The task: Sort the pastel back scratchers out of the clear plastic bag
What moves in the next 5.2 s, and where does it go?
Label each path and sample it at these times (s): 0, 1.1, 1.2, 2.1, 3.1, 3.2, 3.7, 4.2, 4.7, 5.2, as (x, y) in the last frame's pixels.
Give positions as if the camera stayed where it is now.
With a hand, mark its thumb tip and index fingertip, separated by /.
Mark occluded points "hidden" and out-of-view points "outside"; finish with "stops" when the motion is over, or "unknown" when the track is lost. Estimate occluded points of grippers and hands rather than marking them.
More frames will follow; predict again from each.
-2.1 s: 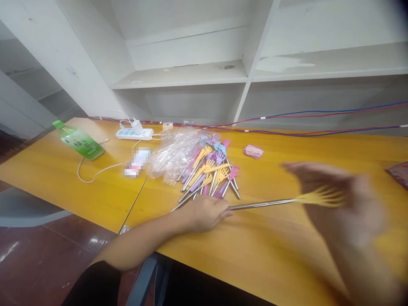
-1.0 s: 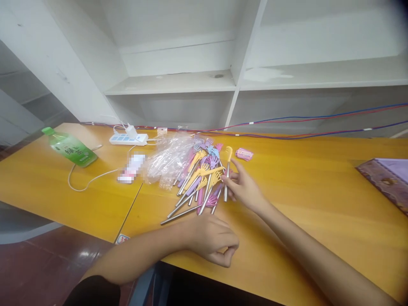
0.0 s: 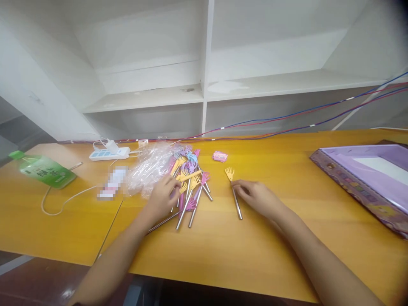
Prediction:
yellow back scratcher with metal shaft: (235, 192) (236, 193) (236, 193) (236, 193) (236, 193) (236, 193) (236, 193) (233, 190) (216, 223) (205, 221)
left hand: (176, 187)/(180, 190) (215, 258)/(230, 245) (216, 257)/(228, 246) (192, 234)/(198, 233) (156, 223)/(154, 222) (162, 210)/(158, 212) (173, 193)/(166, 190) (209, 209)/(219, 200) (214, 237)/(220, 246) (211, 225)/(219, 229)
right hand: (239, 186)/(232, 186) (243, 181)/(241, 174) (242, 182)/(240, 174) (239, 184)/(236, 176) (240, 184)/(237, 175) (240, 184)/(237, 175) (238, 182)/(238, 181) (229, 183)/(230, 191) (218, 179)/(217, 190) (190, 178)/(189, 178)

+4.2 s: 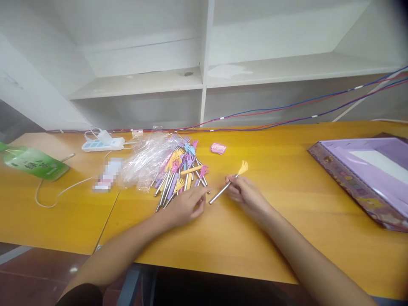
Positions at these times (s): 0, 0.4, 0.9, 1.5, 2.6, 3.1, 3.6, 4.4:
yellow back scratcher with metal shaft: (229, 184) (211, 215) (200, 214) (149, 184) hidden hidden (127, 156) hidden
yellow handle sleeve: (191, 170) (191, 170) (188, 171) (224, 182) (222, 184) (220, 184) (220, 185) (194, 182)
clear plastic bags: (147, 161) (147, 161) (147, 161) (147, 161) (151, 162) (155, 158) (152, 162) (150, 156)
left hand: (204, 203)/(215, 194) (209, 229)/(214, 238) (206, 218)/(213, 221) (161, 179)/(167, 179) (140, 159)/(136, 164) (152, 164)/(148, 169) (137, 151)/(135, 161) (169, 169)/(166, 161)
right hand: (225, 176)/(225, 184) (214, 173)/(213, 183) (185, 171)/(185, 170) (221, 185)/(219, 182) (219, 188)/(219, 190) (218, 189)/(217, 191) (218, 189)/(216, 189) (192, 187)/(188, 180)

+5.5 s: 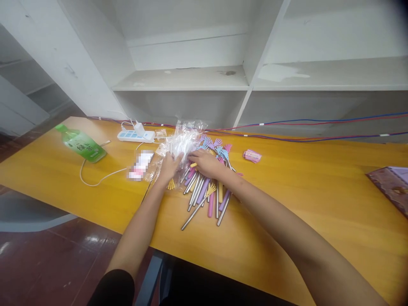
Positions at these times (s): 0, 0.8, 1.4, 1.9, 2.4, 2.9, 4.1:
yellow back scratcher with metal shaft: (171, 167) (168, 166) (167, 167) (171, 169) (175, 172) (184, 175) (171, 176)
yellow handle sleeve: (194, 165) (192, 156) hidden hidden hidden hidden (214, 150)
clear plastic bags: (180, 150) (172, 149) (170, 149) (167, 150) (175, 154) (187, 159) (184, 163)
pile of pastel back scratchers: (210, 179) (210, 179) (210, 179) (210, 179) (219, 183) (239, 190) (238, 189)
right hand: (195, 164)/(187, 161) (194, 155)/(188, 150) (193, 156)/(184, 154) (190, 155)/(181, 156) (198, 160)/(191, 161) (210, 162)/(202, 162) (213, 153)/(213, 154)

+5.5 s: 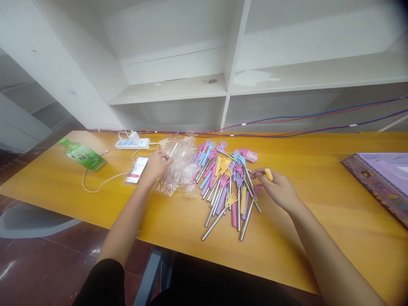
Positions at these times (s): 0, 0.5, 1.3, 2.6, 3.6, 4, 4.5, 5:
yellow back scratcher with metal shaft: (168, 162) (202, 171) (208, 187) (230, 200) (271, 179) (262, 186) (250, 192) (247, 196)
yellow handle sleeve: (269, 174) (266, 171) (250, 184) (199, 188) (198, 173) (204, 180) (211, 187) (213, 190)
left hand: (169, 159)/(169, 162) (197, 173)/(200, 169) (205, 189)/(211, 187) (204, 190)/(203, 200) (197, 179)/(201, 173) (201, 183)/(205, 179) (205, 189)/(208, 187) (206, 192)/(212, 188)
right hand: (256, 173)/(252, 175) (265, 175)/(260, 175) (259, 186)/(262, 189) (227, 206)/(229, 211) (266, 186)/(262, 189) (260, 189)/(256, 192) (253, 197)/(249, 196) (252, 200)/(246, 199)

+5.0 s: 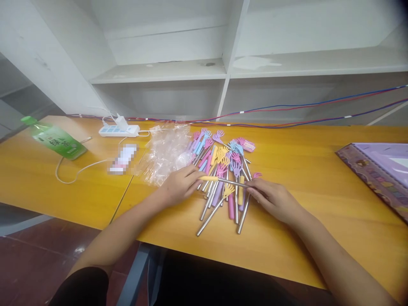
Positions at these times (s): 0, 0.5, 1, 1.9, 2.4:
yellow back scratcher with metal shaft: (244, 185) (243, 187) (243, 188) (243, 191) (239, 194)
yellow handle sleeve: (208, 178) (207, 180) (204, 183) (203, 184) (204, 188)
left hand: (201, 181)/(207, 176) (198, 182)/(207, 176) (202, 185)/(206, 182) (206, 187)/(203, 184) (209, 191)/(207, 189)
right hand: (250, 190)/(244, 189) (249, 192)/(241, 191) (249, 192)/(241, 189) (248, 194)/(242, 191) (244, 197)/(238, 194)

